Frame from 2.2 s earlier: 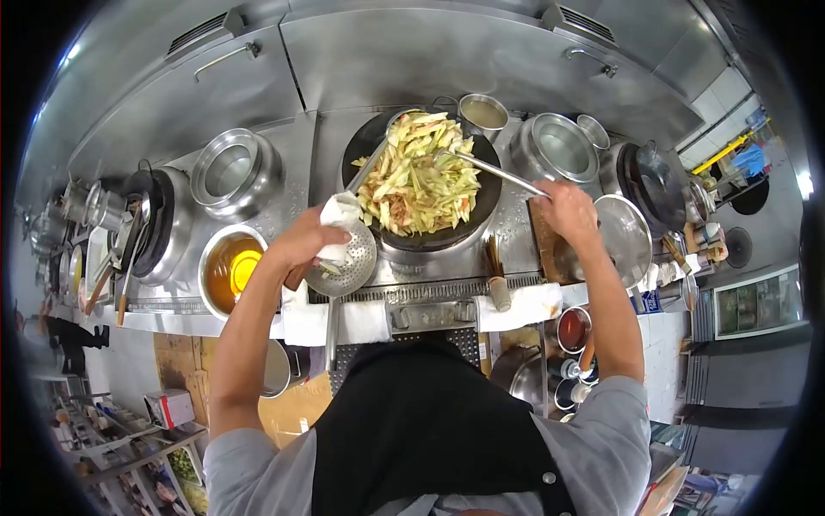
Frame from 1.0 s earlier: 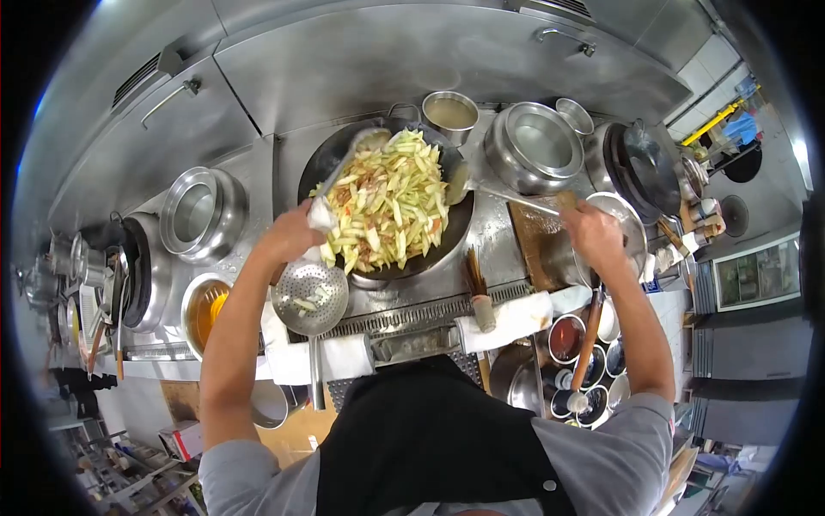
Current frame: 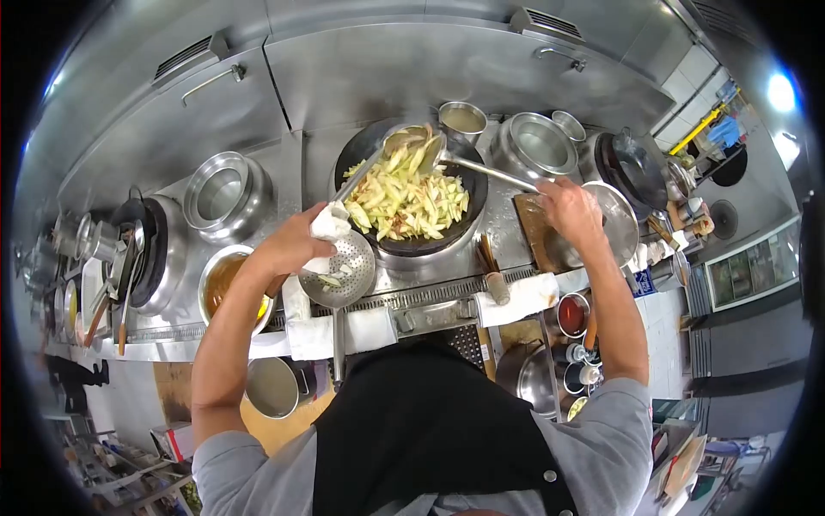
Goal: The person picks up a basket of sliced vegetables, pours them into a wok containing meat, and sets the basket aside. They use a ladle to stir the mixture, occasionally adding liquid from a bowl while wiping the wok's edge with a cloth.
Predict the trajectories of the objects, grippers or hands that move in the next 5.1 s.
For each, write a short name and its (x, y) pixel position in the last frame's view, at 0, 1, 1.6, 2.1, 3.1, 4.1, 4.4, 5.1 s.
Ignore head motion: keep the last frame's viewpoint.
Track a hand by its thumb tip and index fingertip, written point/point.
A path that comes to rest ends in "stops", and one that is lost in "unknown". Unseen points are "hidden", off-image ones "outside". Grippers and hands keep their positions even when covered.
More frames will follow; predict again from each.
steel ladle with wooden grip: (355, 182) (359, 202) (356, 186) (338, 218) (406, 202) (359, 203) (359, 205) (354, 170)
long steel wok spatula: (496, 174) (472, 189) (493, 160) (494, 251) (491, 195) (482, 221) (467, 192) (508, 173)
white cloth: (327, 230) (349, 240) (347, 226) (338, 261) (409, 245) (358, 237) (358, 245) (348, 208)
left hand: (332, 246)/(329, 202) (357, 249)/(354, 228) (347, 249)/(332, 201) (345, 274)/(326, 242) (428, 254)/(403, 235) (359, 248)/(341, 214) (367, 252)/(347, 223) (350, 228)/(333, 187)
right hand: (547, 195)/(543, 183) (493, 199)/(490, 192) (534, 171)/(530, 162) (532, 269)/(531, 258) (522, 223)/(520, 215) (518, 243)/(516, 236) (487, 200)/(488, 195) (551, 182)/(552, 177)

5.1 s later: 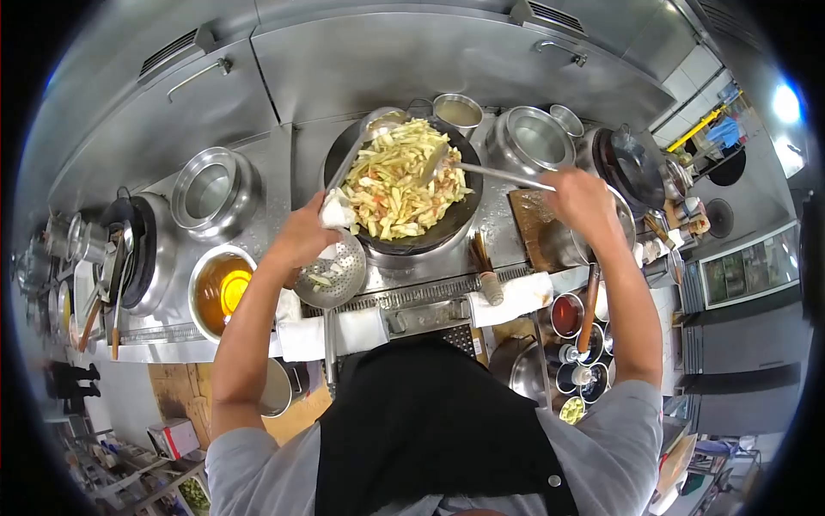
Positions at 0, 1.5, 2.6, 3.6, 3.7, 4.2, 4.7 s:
steel ladle with wooden grip: (343, 172) (338, 172) (365, 168) (351, 188) (357, 192) (358, 185) (340, 194)
long steel wok spatula: (505, 177) (483, 168) (481, 156) (490, 204) (477, 201) (483, 173) (499, 193)
white cloth: (336, 212) (318, 216) (348, 209) (340, 223) (348, 225) (342, 229) (333, 237)
left hand: (339, 234)/(321, 190) (320, 237)/(313, 186) (357, 219)/(350, 188) (338, 234)/(327, 201) (355, 236)/(347, 210) (351, 244)/(344, 217) (330, 261)/(316, 209)
right hand: (551, 189)/(552, 183) (533, 181)/(529, 170) (516, 171)/(513, 163) (522, 217)/(521, 210) (503, 216)/(503, 208) (509, 183)/(507, 173) (540, 211)/(542, 200)

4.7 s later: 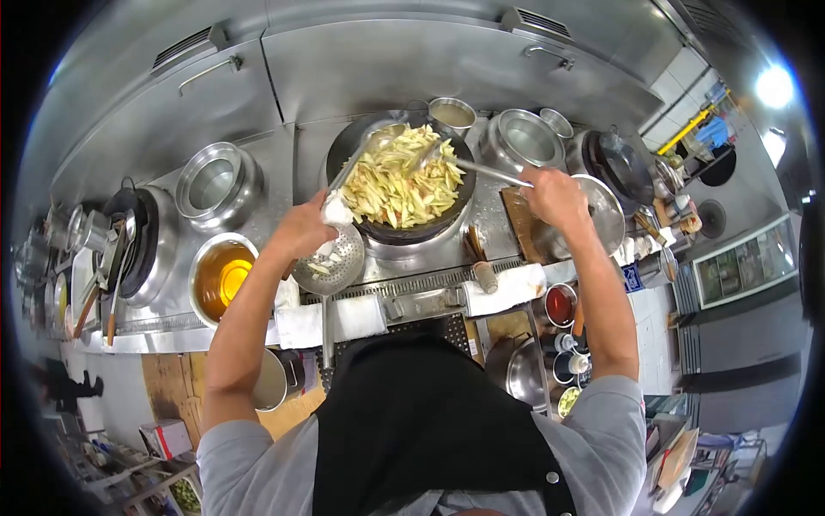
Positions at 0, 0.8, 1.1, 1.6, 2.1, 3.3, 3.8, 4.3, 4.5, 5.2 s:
steel ladle with wooden grip: (344, 173) (360, 215) (388, 199) (396, 200) (347, 200) (334, 170) (332, 166) (308, 182) (311, 189) (359, 235)
long steel wok spatula: (490, 173) (449, 219) (480, 199) (488, 212) (459, 199) (463, 187) (466, 204) (464, 263) (433, 255) (464, 225)
white cloth: (336, 213) (365, 252) (390, 235) (398, 240) (338, 245) (296, 216) (305, 212) (292, 231) (300, 237) (363, 275)
left hand: (333, 233)/(322, 187) (379, 256)/(380, 258) (405, 238)/(400, 240) (416, 246)/(395, 233) (353, 249)/(353, 248) (306, 223)/(310, 218) (314, 221)/(317, 220) (302, 234)/(305, 238) (312, 241)/(315, 243) (378, 278)/(376, 276)
right hand: (528, 187)/(529, 179) (473, 235)/(474, 228) (504, 217)/(505, 208) (512, 238)/(508, 226) (469, 245)/(473, 228) (502, 218)/(498, 202) (502, 239)/(500, 226) (505, 306)/(505, 287) (469, 290)/(467, 272) (476, 259)/(476, 245)

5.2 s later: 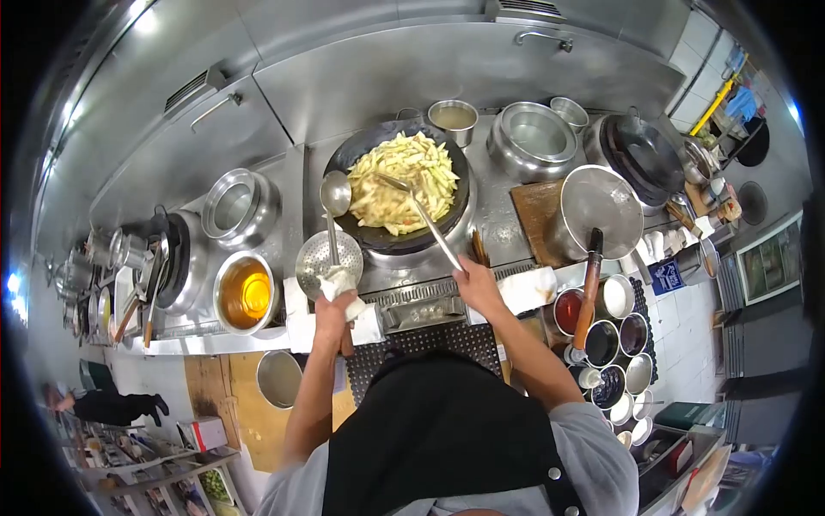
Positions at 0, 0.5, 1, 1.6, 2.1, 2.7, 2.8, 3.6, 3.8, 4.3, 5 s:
steel ladle with wooden grip: (334, 250) (345, 243) (407, 232) (438, 199) (408, 203) (414, 200) (402, 188) (409, 185) (460, 237) (442, 229) (404, 222)
long steel wok spatula: (436, 233) (516, 278) (454, 272) stops
white cloth: (339, 288) (346, 286) (389, 289) (318, 352) (290, 334) (289, 297) (296, 279) (307, 223) (285, 285) (320, 340) (319, 325)
perforated steel skimmer: (329, 268) (329, 268) (329, 268) (320, 270) (287, 257) (290, 210) (307, 186) (335, 131) (281, 196) (327, 270) (325, 267)
left hand: (352, 290)/(353, 288) (359, 281)/(362, 284) (385, 286)/(390, 275) (313, 338)/(325, 336) (297, 337)/(299, 328) (299, 302)/(297, 290) (307, 283)/(302, 269) (313, 243)/(304, 225) (295, 296)/(287, 282) (324, 344)/(322, 333) (325, 331)/(323, 318)
right hand: (458, 267)/(461, 253) (513, 311)/(521, 297) (398, 261)/(399, 257) (430, 234)/(444, 214) (424, 253)/(427, 219) (447, 240)/(438, 211) (433, 229)/(427, 197) (442, 221)/(434, 191) (485, 283)/(485, 251) (456, 261)/(460, 235) (397, 254)/(402, 244)

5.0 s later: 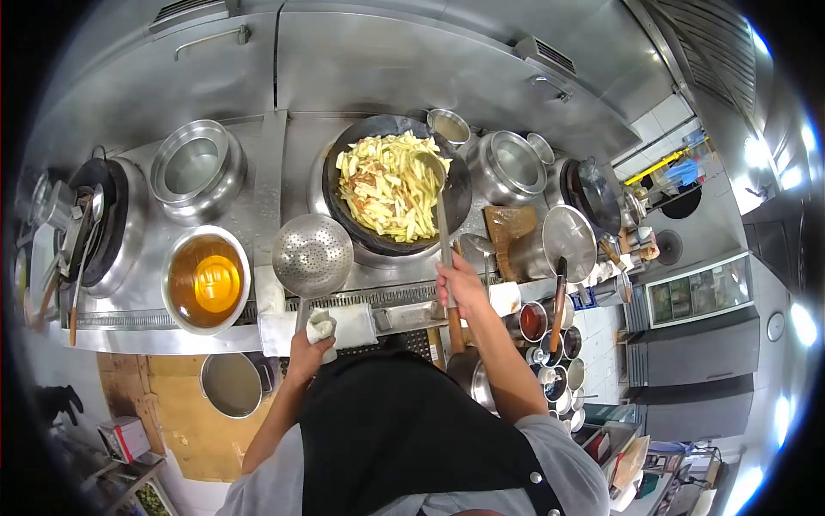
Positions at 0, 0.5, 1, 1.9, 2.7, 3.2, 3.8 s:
steel ladle with wooden grip: (443, 232) (443, 235) (447, 202) (446, 216) (442, 218) (453, 240) (453, 240)
white cloth: (321, 329) (344, 311) (382, 253) (381, 246) (366, 298) (427, 363) (482, 421)
left hand: (330, 337)/(324, 320) (355, 310)/(349, 297) (376, 233)/(386, 246) (393, 237)/(388, 237) (381, 303)/(374, 291) (410, 355)/(417, 339) (456, 398)/(470, 384)
right hand: (437, 263)/(437, 253) (445, 273)/(457, 253) (452, 226)/(447, 212) (478, 251)/(472, 225) (450, 248)/(455, 230) (438, 374)/(441, 350) (495, 430)/(488, 410)

